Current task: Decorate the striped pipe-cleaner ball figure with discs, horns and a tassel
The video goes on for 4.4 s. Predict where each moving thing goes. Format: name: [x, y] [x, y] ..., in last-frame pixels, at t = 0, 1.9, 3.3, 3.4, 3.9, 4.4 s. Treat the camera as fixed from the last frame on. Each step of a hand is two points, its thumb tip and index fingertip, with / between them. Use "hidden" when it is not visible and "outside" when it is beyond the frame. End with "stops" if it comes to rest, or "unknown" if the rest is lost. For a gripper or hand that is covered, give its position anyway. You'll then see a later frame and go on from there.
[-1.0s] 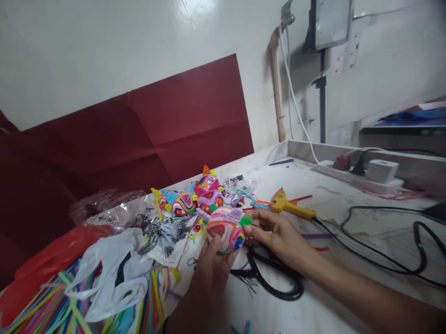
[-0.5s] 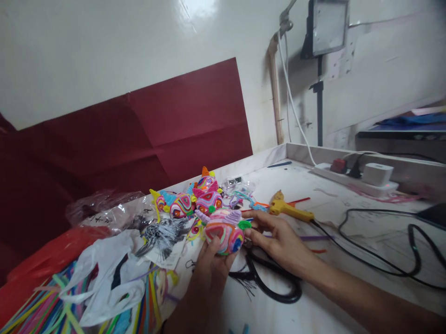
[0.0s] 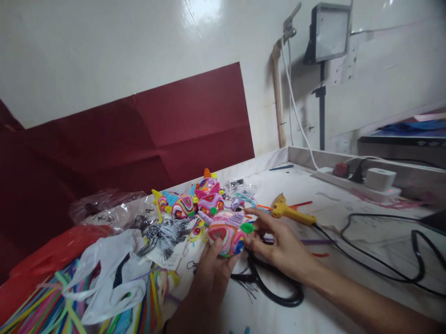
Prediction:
striped pipe-cleaner ball figure: [228, 233] hidden [209, 235] [208, 235] [202, 237] [201, 236]
right hand: [247, 237]/[241, 212] [235, 253]/[244, 264] [239, 252]/[246, 268] [241, 247]/[249, 265] [241, 247]/[249, 260] [239, 251]/[257, 268]

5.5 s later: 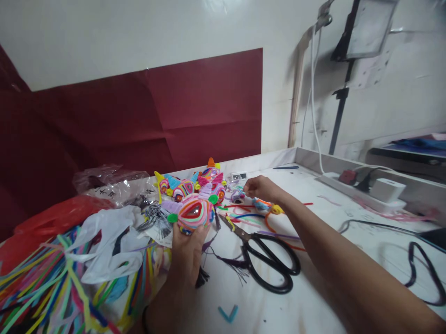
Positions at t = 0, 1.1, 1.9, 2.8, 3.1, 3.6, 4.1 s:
striped pipe-cleaner ball figure: [194, 213] [189, 212] [203, 216] [213, 225] [216, 224] [237, 209] [270, 194]
left hand: [202, 222]/[189, 210] [199, 222]/[182, 212] [211, 229]/[195, 211] [226, 241]/[205, 219] [229, 247]/[207, 219] [210, 231]/[202, 219] [222, 237]/[224, 232]
right hand: [247, 192]/[247, 193] [217, 240]/[217, 243] [220, 239]/[222, 229] [223, 235]/[215, 231] [225, 238]/[221, 232] [247, 215]/[241, 211] [283, 201]/[275, 198]

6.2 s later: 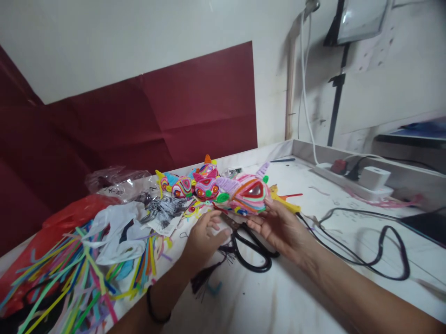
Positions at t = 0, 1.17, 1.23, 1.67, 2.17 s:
striped pipe-cleaner ball figure: [250, 195] [218, 205] [212, 201] [190, 199] [192, 203]
yellow hot glue gun: [284, 202] [284, 202] [284, 202] [284, 202] [271, 196]
left hand: [225, 228]/[221, 216] [227, 219]/[209, 207] [221, 215]/[205, 206] [199, 210]/[187, 201] [199, 213]/[190, 206]
right hand: [261, 198]/[252, 196] [241, 215]/[231, 228] [237, 222]/[233, 233] [230, 261]/[244, 273] [272, 208]/[267, 202]

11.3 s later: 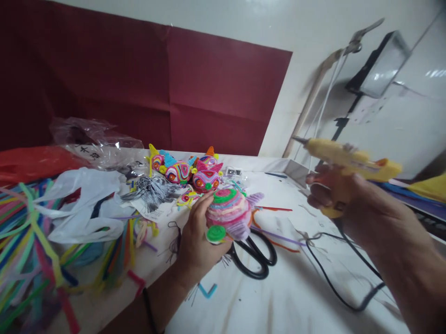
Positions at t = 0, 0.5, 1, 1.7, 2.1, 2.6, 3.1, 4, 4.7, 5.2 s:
striped pipe-cleaner ball figure: [229, 212] [222, 206] [217, 200] [227, 210] [253, 195] [258, 193] [257, 194] [255, 194] stops
yellow hot glue gun: [348, 162] [283, 208] [288, 218] stops
dark purple tassel: [194, 289] [194, 289] [194, 289] [194, 289] [194, 289] [207, 284] [213, 241] hidden hidden hidden
left hand: [223, 231]/[214, 197] [223, 225]/[203, 192] [221, 222]/[199, 189] [230, 230]/[212, 195] [212, 226]/[216, 217] [218, 256]/[218, 260] [224, 214]/[214, 208] [220, 190]/[220, 192] [237, 203]/[244, 207] [243, 209]/[250, 213]
right hand: [347, 174]/[324, 171] [285, 216]/[285, 206] [243, 244]/[240, 236] [234, 233]/[230, 201] [258, 213]/[253, 195] [263, 211]/[258, 195] [264, 211]/[255, 189] [267, 211]/[254, 190] [271, 214]/[270, 220] [266, 216]/[251, 191]

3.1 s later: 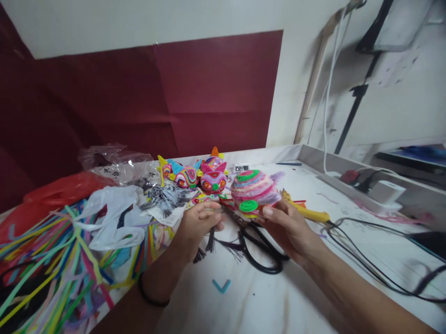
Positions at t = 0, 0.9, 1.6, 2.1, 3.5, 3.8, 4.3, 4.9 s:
left hand: [226, 214]/[219, 208] [219, 192]/[219, 193] [230, 204]/[237, 207] [237, 209]/[244, 212] [233, 213]/[249, 207] [235, 213]/[251, 207] [241, 216]/[249, 206] [238, 213]/[243, 210]
right hand: [261, 208]/[253, 186] [264, 208]/[253, 187] [268, 210]/[270, 215] [263, 213]/[249, 189] stops

